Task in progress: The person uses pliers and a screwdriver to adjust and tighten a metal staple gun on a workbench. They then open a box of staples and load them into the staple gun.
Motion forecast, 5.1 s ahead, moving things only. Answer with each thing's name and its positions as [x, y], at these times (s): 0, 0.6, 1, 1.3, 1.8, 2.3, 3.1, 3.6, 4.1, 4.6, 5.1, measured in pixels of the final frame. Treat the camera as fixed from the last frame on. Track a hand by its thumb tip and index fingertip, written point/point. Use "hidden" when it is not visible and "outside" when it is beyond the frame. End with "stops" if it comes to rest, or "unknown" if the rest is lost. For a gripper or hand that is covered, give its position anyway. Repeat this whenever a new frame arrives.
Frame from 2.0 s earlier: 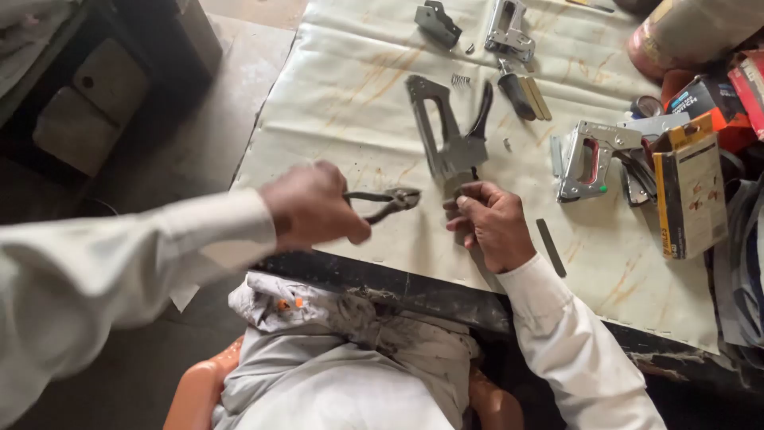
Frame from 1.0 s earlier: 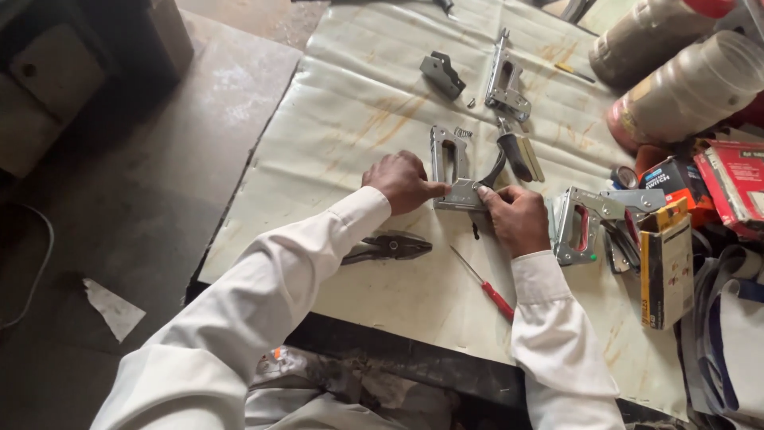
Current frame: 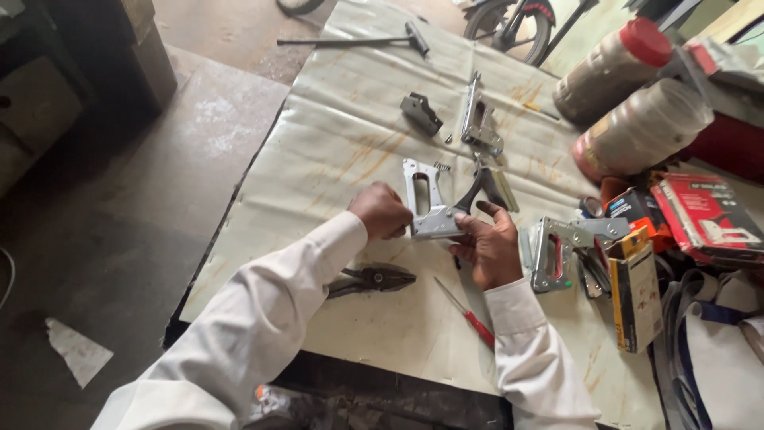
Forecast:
silver staple gun with black lever: [434, 208] [436, 217] [423, 209] [422, 222] [417, 225] [414, 224] [414, 215] [416, 216] [415, 215] [415, 216] [404, 213]
dark metal pliers: [370, 279] [370, 279] [370, 279] [370, 279] [370, 279] [370, 279] [429, 309] [477, 306] [457, 242] [468, 245] [567, 251]
red-handled screwdriver: [467, 314] [467, 314] [467, 314] [467, 314] [467, 314] [480, 324] hidden hidden hidden hidden [481, 307]
left hand: [410, 217]/[405, 226] [412, 170]/[411, 165] [396, 173]/[399, 181] [405, 189]/[411, 200] [408, 204]/[418, 207] [400, 198]/[413, 203] [396, 185]/[409, 192] [403, 179]/[412, 186] [401, 185]/[411, 188] [401, 183]/[413, 185] [425, 171]/[429, 184]
right hand: [463, 217]/[475, 203] [485, 206]/[453, 219] [436, 208]/[455, 184] [439, 205]/[442, 187] [453, 205]/[465, 188] [467, 328]/[474, 320] [465, 329]/[468, 311] [471, 293]/[468, 286] [429, 277]/[456, 224] [452, 265]/[469, 235] [516, 291]/[523, 249]

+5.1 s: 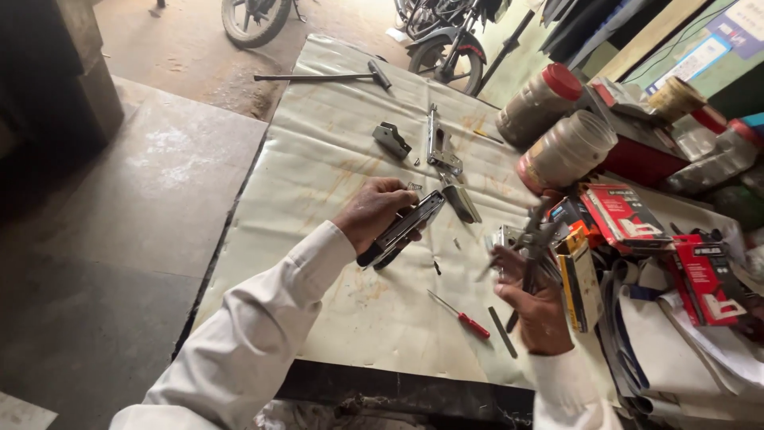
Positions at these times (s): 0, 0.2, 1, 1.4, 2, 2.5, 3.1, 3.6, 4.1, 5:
silver staple gun with black lever: [402, 228] [403, 230] [409, 257] [412, 264] [409, 277] [413, 281] [417, 275] [417, 272] [417, 282] [419, 279]
dark metal pliers: [534, 251] [507, 244] [494, 235] [488, 244] [477, 254] [486, 260] [479, 263] [481, 265] [477, 275] [475, 272]
left hand: [416, 191]/[419, 202] [417, 197]/[419, 206] [426, 230]/[425, 243] [425, 235]/[427, 246] [433, 242]/[429, 254] [433, 248]/[427, 255] [424, 241]/[425, 247] [430, 241]/[431, 249] [426, 249]/[427, 257] [428, 244]/[425, 246]
right hand: [497, 288]/[498, 252] [519, 265]/[505, 231] [515, 241]/[504, 214] [508, 247]/[502, 212] [511, 249]/[501, 209] [514, 265]/[513, 226] [511, 269]/[518, 233] [508, 268]/[519, 251] [495, 293]/[502, 252] [500, 291]/[502, 248]

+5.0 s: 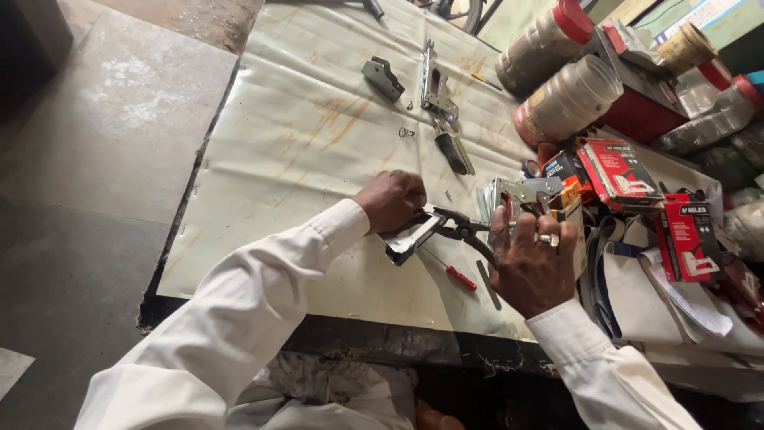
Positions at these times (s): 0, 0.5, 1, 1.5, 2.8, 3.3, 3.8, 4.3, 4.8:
silver staple gun with black lever: [411, 236] [422, 240] [423, 243] [425, 243] [430, 242] [428, 240] [431, 234] [435, 230] [432, 220]
dark metal pliers: [470, 231] [473, 232] [475, 235] [480, 238] stops
left hand: [422, 200]/[419, 202] [423, 197]/[422, 202] [432, 206]/[434, 204] [441, 207]/[440, 210] [441, 216]/[444, 215] [442, 214]/[441, 211] [431, 201]/[440, 203] [370, 233]/[397, 181] [428, 234]/[420, 169]
right hand: [495, 252]/[503, 207] [505, 247]/[507, 208] [509, 247]/[506, 210] [513, 246]/[511, 211] [519, 247]/[519, 214] [520, 249]/[520, 215] [519, 250]/[520, 217] [521, 250]/[521, 216] [512, 261]/[516, 225]

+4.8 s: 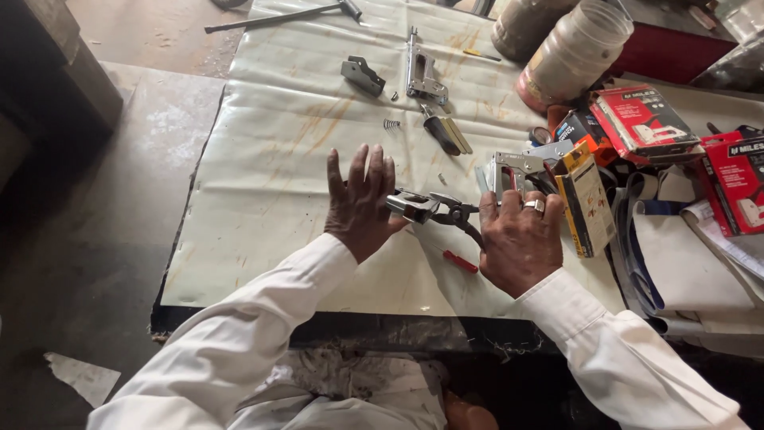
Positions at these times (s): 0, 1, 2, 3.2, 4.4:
silver staple gun with black lever: [408, 207] [408, 208] [403, 209] [403, 221] [433, 229]
dark metal pliers: [463, 215] [464, 217] [463, 215] [473, 225] [485, 224]
left hand: [412, 222]/[387, 159] [414, 220]/[375, 190] [409, 223]/[381, 193] [381, 216]/[390, 182] [437, 211]/[437, 206]
right hand: [496, 236]/[494, 198] [498, 229]/[498, 197] [494, 235]/[495, 191] [507, 226]/[505, 197] [516, 225]/[517, 200]

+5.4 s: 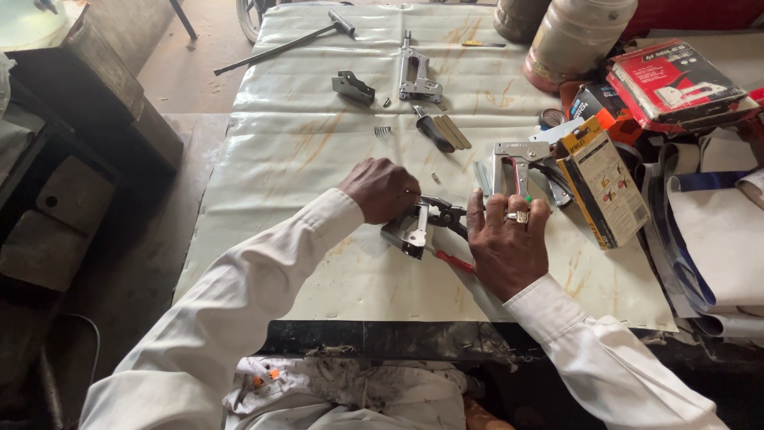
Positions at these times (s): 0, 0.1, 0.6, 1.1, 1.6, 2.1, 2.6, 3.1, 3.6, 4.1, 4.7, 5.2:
silver staple gun with black lever: [409, 229] [410, 229] [410, 230] [405, 228] [406, 228] [407, 230] [395, 215] [393, 212] [393, 218] [398, 223] stops
left hand: [413, 196]/[415, 198] [416, 198]/[419, 199] [419, 200]/[418, 202] [413, 198]/[409, 203] [404, 193]/[402, 202] [408, 196]/[405, 203] [381, 215]/[411, 193] [391, 230]/[413, 202] [385, 206]/[400, 189] [393, 197]/[405, 192] [383, 198]/[411, 201] [388, 199]/[402, 199]
right hand: [487, 217]/[483, 189] [486, 219]/[483, 189] [487, 219]/[484, 188] [484, 219]/[482, 190] [486, 220]/[482, 190] [480, 222]/[479, 191] [484, 225]/[480, 193] [479, 232]/[477, 194] [436, 243]/[476, 193] [467, 221]/[472, 191] [461, 224]/[471, 191] [469, 219]/[471, 190]

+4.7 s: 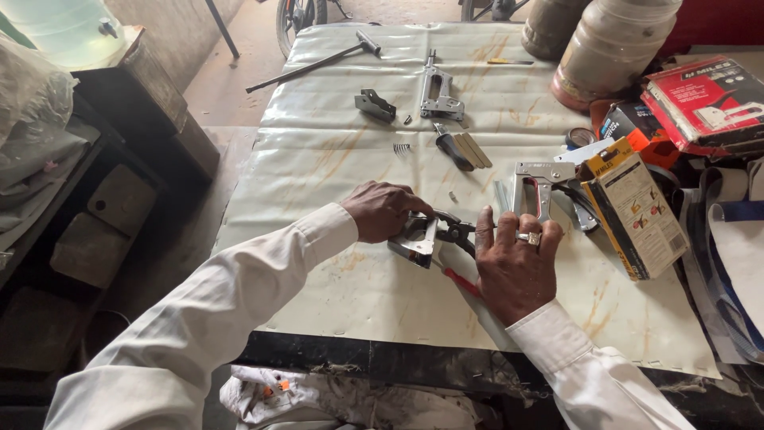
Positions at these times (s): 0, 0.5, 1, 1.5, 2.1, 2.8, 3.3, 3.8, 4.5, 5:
left hand: [403, 214]/[431, 217] [407, 215]/[422, 215] [408, 216]/[423, 218] [408, 214]/[426, 218] [413, 215]/[417, 208] [409, 217]/[416, 220] [405, 216]/[412, 221] [404, 217]/[411, 223] [402, 218]/[418, 218] [402, 217]/[416, 219]
right hand: [481, 242]/[492, 208] [490, 238]/[491, 207] [484, 241]/[491, 211] [482, 240]/[489, 210] [489, 224]/[486, 205] [487, 227]/[482, 203] [486, 228]/[482, 203] [485, 224]/[483, 204] [488, 227]/[482, 204] [488, 230]/[482, 206]

